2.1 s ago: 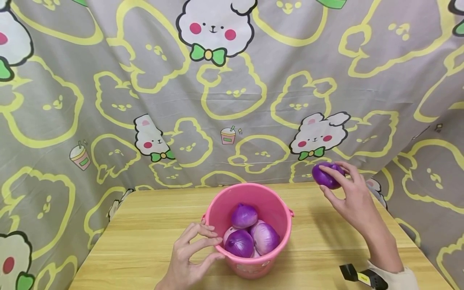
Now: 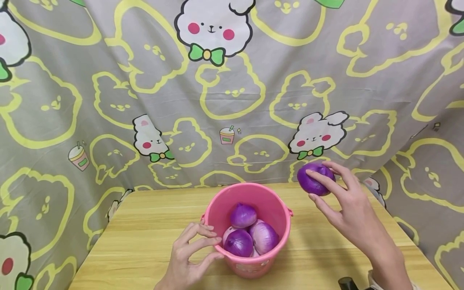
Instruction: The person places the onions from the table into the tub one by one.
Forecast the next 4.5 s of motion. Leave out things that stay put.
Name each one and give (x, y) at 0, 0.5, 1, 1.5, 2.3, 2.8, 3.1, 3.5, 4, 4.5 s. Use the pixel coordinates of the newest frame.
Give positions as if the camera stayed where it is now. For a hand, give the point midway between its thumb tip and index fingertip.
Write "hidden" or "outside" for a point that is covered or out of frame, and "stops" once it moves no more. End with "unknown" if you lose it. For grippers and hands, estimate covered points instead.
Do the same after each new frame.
purple onion: (315, 179) (310, 180) (303, 183) (296, 185) (284, 191) (276, 196) (270, 199) (264, 202) (256, 207) (226, 220)
right hand: (312, 188) (306, 189) (300, 192) (293, 195) (282, 201) (273, 206) (269, 210) (263, 213) (261, 216) unknown

